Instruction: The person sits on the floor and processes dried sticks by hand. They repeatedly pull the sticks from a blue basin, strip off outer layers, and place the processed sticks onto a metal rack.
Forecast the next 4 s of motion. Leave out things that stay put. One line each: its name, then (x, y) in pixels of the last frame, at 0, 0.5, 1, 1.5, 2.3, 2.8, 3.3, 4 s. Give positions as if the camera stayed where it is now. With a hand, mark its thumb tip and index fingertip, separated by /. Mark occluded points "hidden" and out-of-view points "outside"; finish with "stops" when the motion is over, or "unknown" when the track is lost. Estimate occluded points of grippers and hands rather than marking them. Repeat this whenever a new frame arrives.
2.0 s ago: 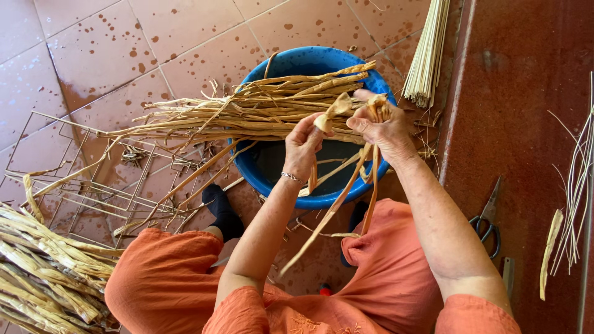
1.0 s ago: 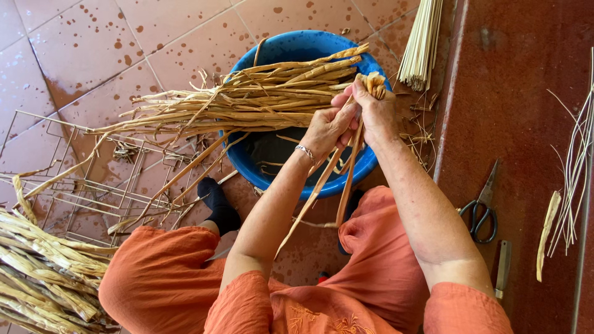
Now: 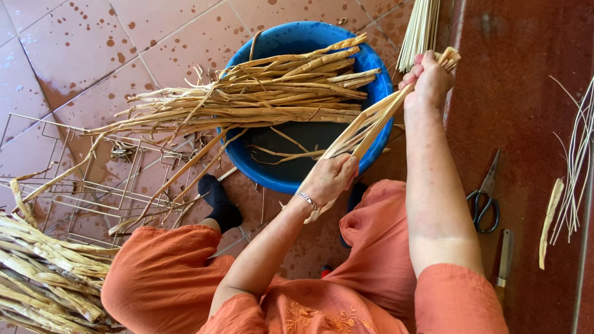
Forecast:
bunch of dried stalks: (362, 133) (403, 136) (424, 144) (434, 124) (334, 72) (300, 143) (290, 139) (329, 101)
left hand: (355, 158)/(350, 175) (337, 218)/(333, 225) (304, 235)/(300, 236) (370, 184)/(349, 112) (264, 116)/(265, 108) (284, 163)/(285, 159) (289, 158)/(288, 152) (339, 120)/(332, 106)
right hand: (430, 50)/(420, 57) (515, 69)/(501, 73) (571, 101)/(555, 103) (542, 66)/(515, 65) (410, 68)/(420, 59) (322, 167)/(313, 164) (322, 133)/(321, 132) (441, 6)/(412, 34)

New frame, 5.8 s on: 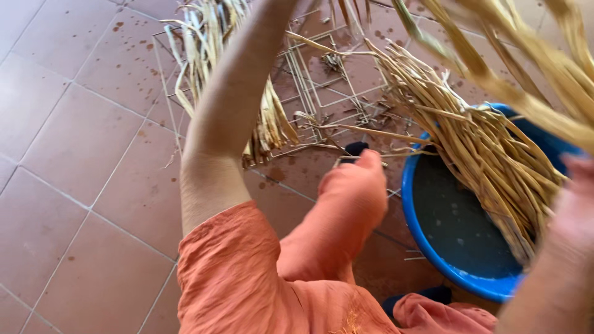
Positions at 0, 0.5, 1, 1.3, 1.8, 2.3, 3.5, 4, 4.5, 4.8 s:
bunch of dried stalks: (483, 51) (264, 64) (276, 62) (274, 48) (274, 48) (274, 48) hidden hidden hidden hidden
thin bent dried stalk: (320, 46) (320, 46) (320, 46) (320, 46) (334, 12) outside outside stops
left hand: (368, 69)/(366, 55) (273, 92)/(287, 100) (301, 100)/(275, 74) (308, 72)/(298, 68) (320, 41)/(317, 30) (299, 7)/(296, 2) (439, 164)/(448, 155) (461, 165)/(470, 159) (477, 157)/(495, 140) (478, 179)/(493, 168)

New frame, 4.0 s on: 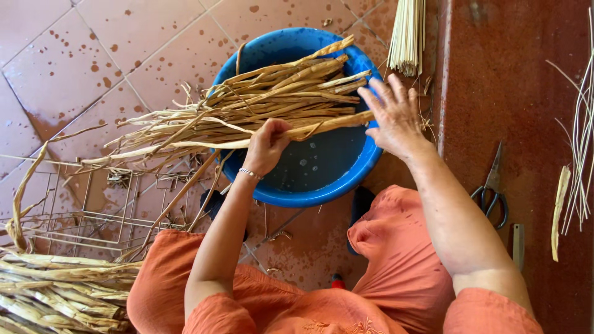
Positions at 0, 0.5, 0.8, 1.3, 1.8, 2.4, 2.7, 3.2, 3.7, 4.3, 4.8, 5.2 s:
long thick dried stalk: (260, 140) (236, 153) (238, 152) (225, 142) (227, 168) (231, 190) (227, 170) (251, 184) (258, 191) (237, 174) (232, 160) (229, 150)
left hand: (287, 138)/(285, 128) (280, 129)/(270, 110) (296, 146)/(292, 130) (270, 139)/(272, 133) (275, 141)/(270, 134) (287, 154)/(288, 157) (283, 153)/(282, 144) (312, 166)/(309, 145) (315, 157)/(311, 147) (288, 157)/(282, 143) (275, 161)/(275, 133) (274, 146)/(275, 137)
right hand: (369, 131)/(363, 91) (349, 146)/(348, 134) (349, 145)/(342, 125) (330, 149)/(328, 147) (317, 150)/(310, 139) (318, 141)/(314, 134) (315, 150)/(316, 145) (320, 149)/(321, 150) (319, 149)/(322, 150) (348, 127)/(346, 121) (324, 148)/(314, 134) (327, 151)/(322, 146)

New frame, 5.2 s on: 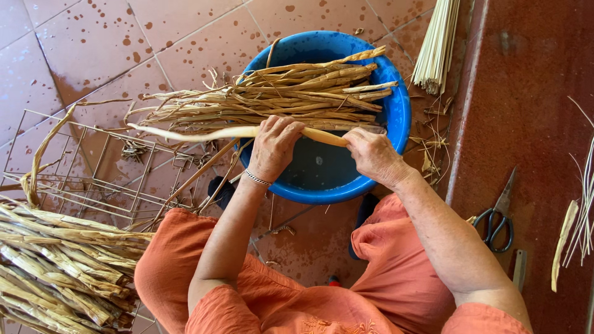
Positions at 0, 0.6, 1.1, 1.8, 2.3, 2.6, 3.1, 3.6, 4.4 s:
long thick dried stalk: (255, 132) (257, 160) (267, 187) (271, 193) (270, 155) (270, 146) (280, 158) (282, 147) (295, 170)
left hand: (298, 135)/(301, 125) (308, 135)/(304, 123) (331, 152)/(332, 142) (338, 147)/(337, 139) (306, 151)/(303, 135) (307, 138)/(307, 133) (320, 150)/(321, 148) (317, 140)/(315, 134) (340, 151)/(338, 136)
right hand: (348, 146)/(344, 141) (344, 140)/(341, 128) (352, 136)/(351, 134) (345, 143)/(347, 144) (371, 130)/(365, 120) (350, 142)/(345, 132) (354, 129)/(352, 131) (347, 135)/(346, 131) (344, 140)/(347, 143)

